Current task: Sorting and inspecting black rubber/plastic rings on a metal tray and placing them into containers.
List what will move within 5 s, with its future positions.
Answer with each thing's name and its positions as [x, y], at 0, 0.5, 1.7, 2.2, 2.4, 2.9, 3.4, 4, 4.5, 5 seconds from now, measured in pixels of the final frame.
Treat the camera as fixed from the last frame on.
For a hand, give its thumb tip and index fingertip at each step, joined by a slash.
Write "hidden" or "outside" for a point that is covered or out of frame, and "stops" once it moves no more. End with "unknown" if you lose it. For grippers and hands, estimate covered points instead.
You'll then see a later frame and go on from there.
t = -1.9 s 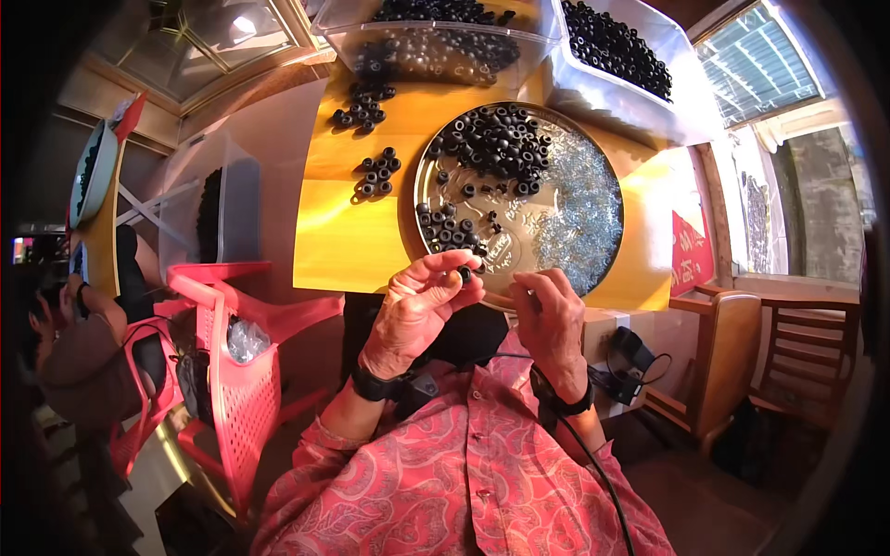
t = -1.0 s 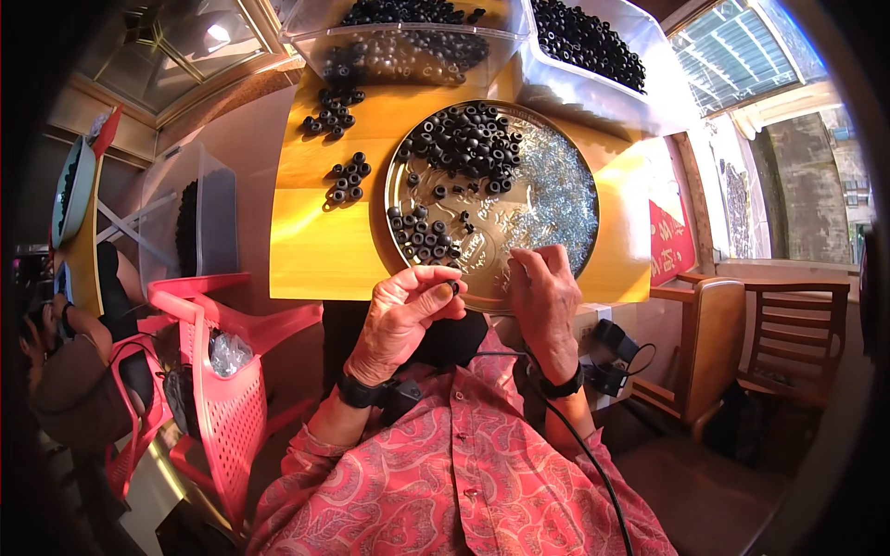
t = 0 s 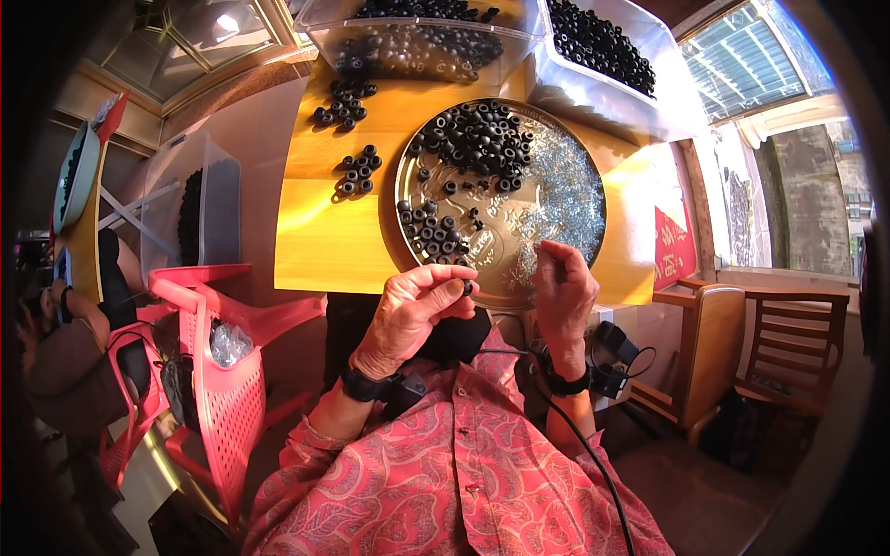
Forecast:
small black insert: [478, 224] [478, 224] [478, 224] [478, 224] [478, 224] [482, 239] [479, 267] [484, 275] [476, 287] [477, 286]
right hand: [543, 255]/[549, 249] [542, 259]/[542, 255] [480, 296]/[485, 288] [493, 257]/[497, 252] [492, 243]/[494, 233] [491, 247]/[495, 239] [487, 277]/[489, 263] [492, 284]/[491, 269] [479, 295]/[483, 280] [481, 296]/[484, 282]

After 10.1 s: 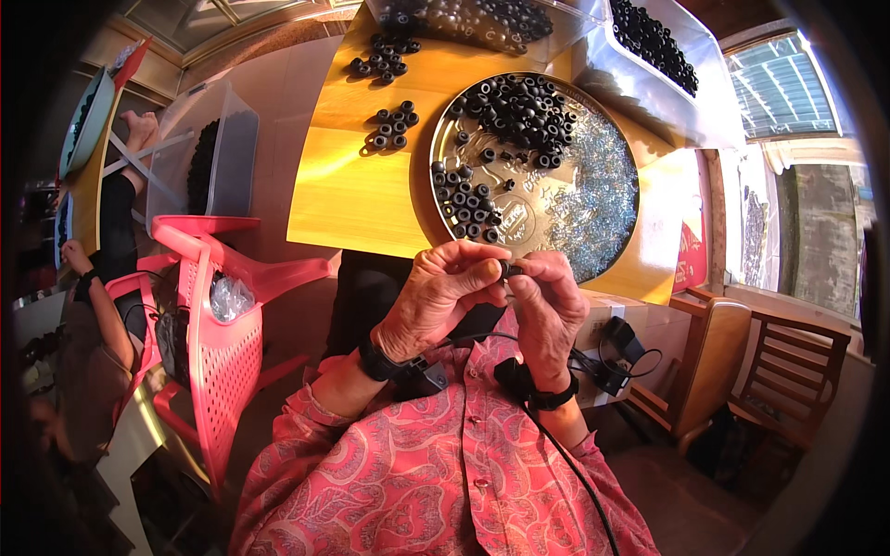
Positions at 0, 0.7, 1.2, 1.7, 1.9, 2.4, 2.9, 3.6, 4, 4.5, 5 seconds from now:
black plastic ring: [503, 270] [496, 273] [495, 276] [490, 279] [487, 280] [482, 283] [460, 270] hidden hidden hidden hidden
left hand: [489, 266]/[502, 251] [485, 267]/[497, 255] [483, 269]/[495, 260] [494, 283]/[500, 268] [495, 286]/[499, 272] [474, 277]/[490, 270] [436, 255]/[468, 252] [487, 268]/[489, 231] [509, 294]/[518, 270] outside/[444, 6] [458, 50]/[454, 55]
right hand: [511, 283]/[523, 267] [503, 284]/[516, 269] [500, 287]/[515, 274] [491, 297]/[505, 278] [491, 298]/[507, 282] [503, 297]/[511, 280] [497, 290]/[502, 278] [499, 280]/[498, 262] [513, 295]/[515, 291] [537, 283]/[537, 282] [593, 261]/[588, 255]

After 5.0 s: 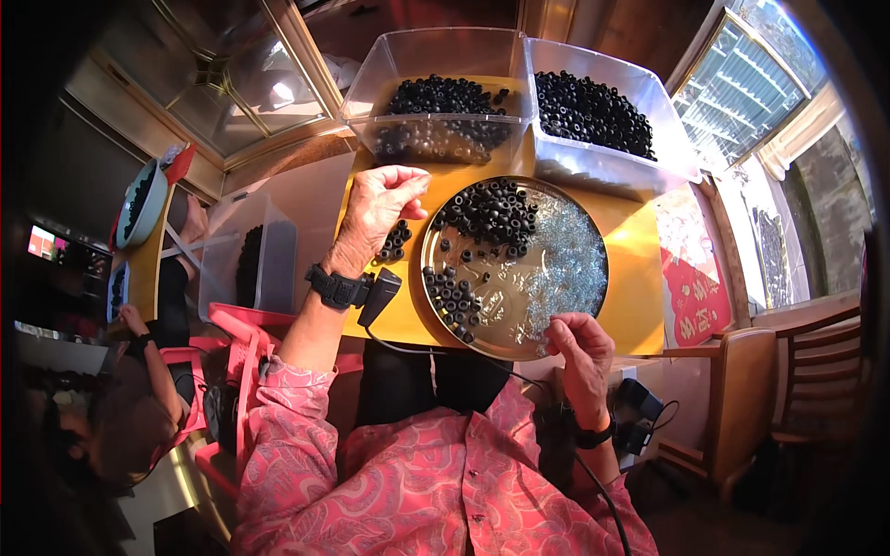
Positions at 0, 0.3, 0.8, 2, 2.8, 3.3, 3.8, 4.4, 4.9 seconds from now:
black plastic ring: [466, 256] [466, 256] hidden hidden [476, 339] [478, 329] [480, 332] [480, 341] [470, 340]
left hand: [424, 177]/[424, 180] [466, 257]/[462, 248] [467, 267]/[461, 257] [470, 332]/[476, 323] [469, 330]/[481, 326] [465, 322]/[483, 314] [466, 324]/[482, 318] [467, 332]/[479, 326] [459, 332]/[472, 326]
right hand: [557, 326]/[554, 322] [547, 323]/[540, 320] [508, 336]/[511, 330] [526, 305]/[520, 278] [525, 307]/[526, 299] [517, 320]/[512, 311] [499, 335]/[496, 326] [487, 347]/[487, 336] [477, 342]/[479, 334]

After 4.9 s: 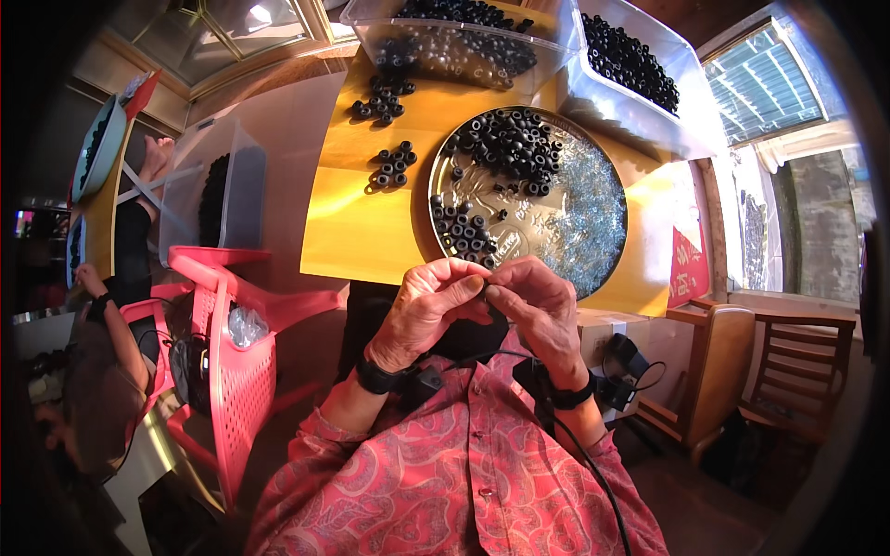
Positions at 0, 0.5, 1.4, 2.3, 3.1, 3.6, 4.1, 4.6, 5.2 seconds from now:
small black insert: [502, 214] [504, 232] [508, 272] [513, 277] [510, 277] [514, 278] [509, 281] stops
right hand: [495, 290]/[499, 281] [512, 243]/[506, 214] [516, 280]/[512, 265] [516, 286]/[515, 274] [517, 286]/[514, 277] [519, 288]/[518, 277] [511, 293]/[515, 279] stops

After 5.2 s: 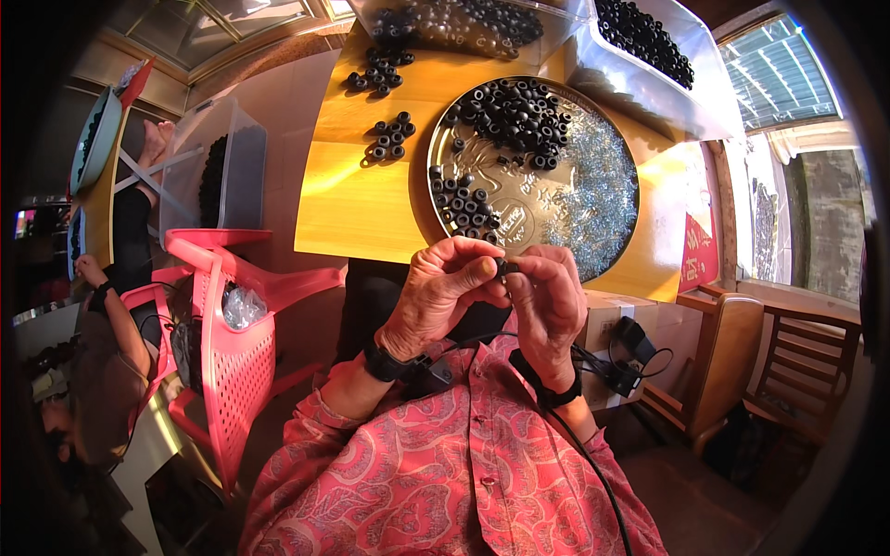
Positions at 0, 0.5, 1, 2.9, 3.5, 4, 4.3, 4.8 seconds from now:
black plastic ring: [501, 268] [501, 272] hidden hidden hidden [480, 279] [473, 271] [484, 273]
left hand: [485, 262]/[495, 248] [487, 266]/[496, 254] [492, 278]/[499, 266] [484, 286]/[488, 253] [493, 294]/[500, 267] [461, 265]/[493, 258] [450, 252]/[483, 254] [465, 257]/[484, 250]
right hand: [510, 274]/[521, 263] [508, 280]/[520, 266] [502, 295]/[509, 275] [493, 302]/[498, 274] [496, 311]/[505, 292] [496, 303]/[507, 270] [486, 287]/[495, 250] [495, 287]/[497, 258]

